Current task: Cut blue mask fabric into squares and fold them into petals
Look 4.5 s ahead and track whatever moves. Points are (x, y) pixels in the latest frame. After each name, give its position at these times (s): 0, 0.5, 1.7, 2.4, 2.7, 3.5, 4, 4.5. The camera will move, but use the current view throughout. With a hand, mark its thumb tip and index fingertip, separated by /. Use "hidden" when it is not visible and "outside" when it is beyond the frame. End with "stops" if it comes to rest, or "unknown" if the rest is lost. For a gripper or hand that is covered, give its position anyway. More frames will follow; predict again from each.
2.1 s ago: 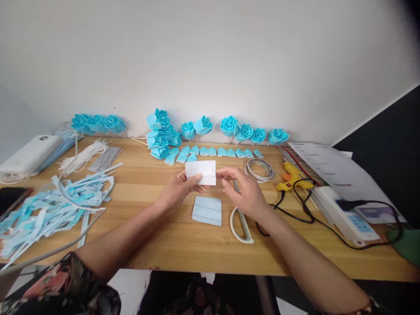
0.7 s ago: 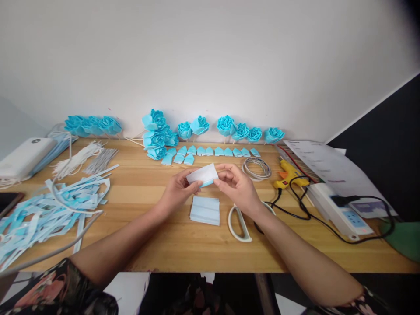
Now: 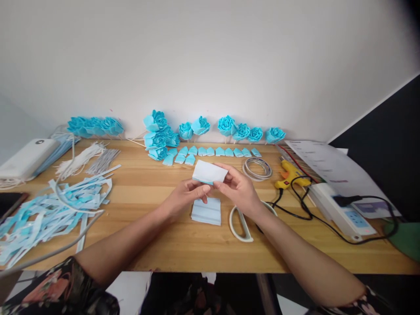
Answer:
blue and white mask fabric square: (210, 173) (209, 174) (213, 187) (212, 183) (211, 182) (204, 176) (206, 178) (206, 179)
left hand: (210, 187)/(210, 194) (203, 179)/(206, 190) (212, 186)/(206, 200) (207, 183)/(203, 196) (204, 181)/(202, 194) (202, 176)/(203, 183) (206, 180)/(203, 193) (205, 180)/(203, 192)
right hand: (214, 183)/(212, 165) (212, 184)/(210, 166) (216, 183)/(211, 166) (210, 192)/(210, 162) (211, 192)/(208, 163) (220, 185)/(209, 165) (211, 191)/(210, 192) (213, 190)/(206, 192)

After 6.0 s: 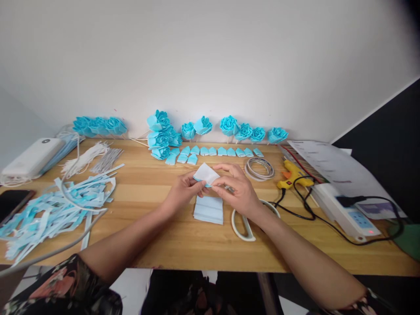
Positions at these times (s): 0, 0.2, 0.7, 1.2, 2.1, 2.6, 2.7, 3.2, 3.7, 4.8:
blue and white mask fabric square: (206, 175) (206, 175) (208, 176) (214, 177) (216, 183) (214, 189) (214, 190) (210, 191) (208, 191) (211, 188)
left hand: (211, 182)/(209, 182) (212, 183)/(211, 175) (212, 184)/(211, 173) (208, 181)/(204, 160) (212, 184)/(207, 193) (215, 185)/(212, 193) (214, 185)/(211, 193) (210, 181)/(208, 191) (210, 181)/(208, 185) (212, 184)/(212, 188)
right hand: (215, 186)/(213, 188) (216, 183)/(215, 185) (216, 182)/(215, 177) (212, 189)/(211, 166) (213, 185)/(210, 172) (214, 184)/(215, 183) (215, 184)/(216, 181) (222, 185)/(211, 186) (220, 188)/(209, 186) (216, 183)/(220, 192)

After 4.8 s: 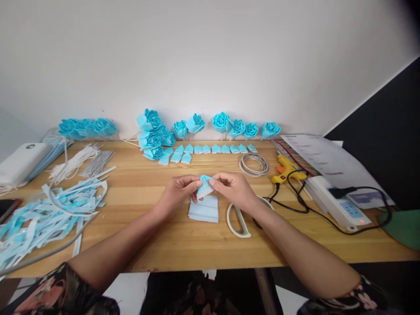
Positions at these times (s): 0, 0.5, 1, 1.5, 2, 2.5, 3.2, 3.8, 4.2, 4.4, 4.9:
blue and white mask fabric square: (205, 186) (204, 187) (205, 187) (208, 184) (203, 181) (204, 180) (202, 177) (204, 176) (205, 178) (204, 179) (206, 189)
left hand: (205, 182)/(206, 187) (206, 183)/(203, 188) (206, 184)/(203, 185) (208, 184)/(203, 191) (204, 180)/(198, 187) (203, 179)/(197, 187) (203, 180)/(199, 186) (204, 182)/(199, 188) (206, 183)/(202, 189) (205, 183)/(199, 190) (210, 191)/(202, 196)
right hand: (209, 181)/(214, 190) (208, 183)/(211, 192) (208, 189)/(212, 194) (212, 187)/(217, 192) (232, 165)/(230, 169) (225, 174)/(219, 166) (208, 185)/(205, 187) (207, 183)/(207, 168) (206, 184)/(200, 175) (206, 186)/(200, 176) (207, 184)/(207, 185)

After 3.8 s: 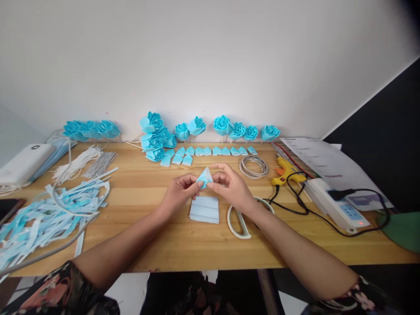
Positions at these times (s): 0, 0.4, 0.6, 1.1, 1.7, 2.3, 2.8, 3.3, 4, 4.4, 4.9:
blue and white mask fabric square: (205, 178) (206, 179) (205, 180) (207, 190) (208, 190) (206, 188) (205, 187) (205, 187) (204, 190) (203, 193) (204, 189)
left hand: (205, 183)/(200, 189) (207, 184)/(203, 190) (207, 184)/(200, 190) (211, 192)/(203, 197) (209, 188)/(204, 194) (206, 186)/(203, 191) (208, 186)/(203, 190) (205, 181)/(201, 188) (209, 190)/(203, 194) (208, 195)/(202, 201) (207, 190)/(201, 195)
right hand: (209, 184)/(208, 169) (207, 185)/(201, 176) (207, 187)/(201, 177) (208, 185)/(208, 186) (213, 186)/(202, 185) (214, 186)/(202, 181) (211, 180)/(213, 192) (210, 185)/(212, 190) (209, 185)/(210, 190) (208, 191)/(208, 193) (241, 155)/(241, 162)

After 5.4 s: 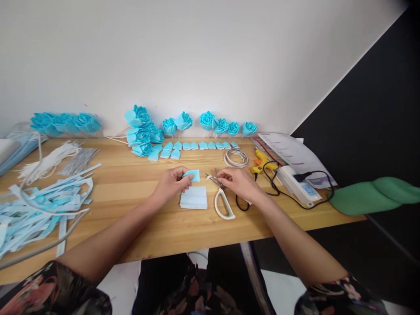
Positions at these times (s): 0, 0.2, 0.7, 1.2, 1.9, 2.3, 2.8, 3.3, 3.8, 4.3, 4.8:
small white tape strip: hidden hidden (219, 176) (199, 170) (196, 174) (195, 175) (194, 176) hidden hidden hidden (192, 173)
right hand: (220, 180)/(217, 180) (218, 181)/(217, 182) (221, 175)/(220, 178) (204, 172)/(196, 171) (201, 177)/(195, 177) (200, 178)/(195, 177) (203, 175)/(194, 169) (199, 177)/(194, 162) (199, 176)/(193, 163) (200, 178)/(193, 161) (221, 159)/(218, 160)

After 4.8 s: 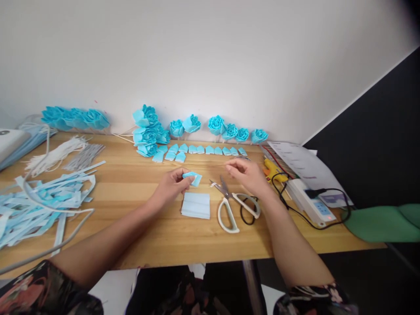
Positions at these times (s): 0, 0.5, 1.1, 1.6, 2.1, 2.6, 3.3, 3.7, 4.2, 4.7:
small white tape strip: hidden hidden hidden hidden hidden (217, 179) (216, 171) (208, 177) (205, 179) (199, 182)
left hand: (197, 177)/(191, 181) (197, 176)/(192, 181) (197, 177)/(192, 181) (196, 177)/(192, 181) (197, 177)/(193, 182) (197, 177)/(192, 182) (198, 177)/(193, 183) (198, 178)/(195, 187) stops
right hand: (228, 168)/(224, 167) (224, 179)/(221, 181) (214, 184)/(212, 183) (216, 181)/(214, 183) (220, 177)/(219, 182) (221, 176)/(220, 183) (221, 169)/(218, 173) (213, 179)/(209, 180) (210, 181)/(207, 181) (207, 184)/(203, 185)

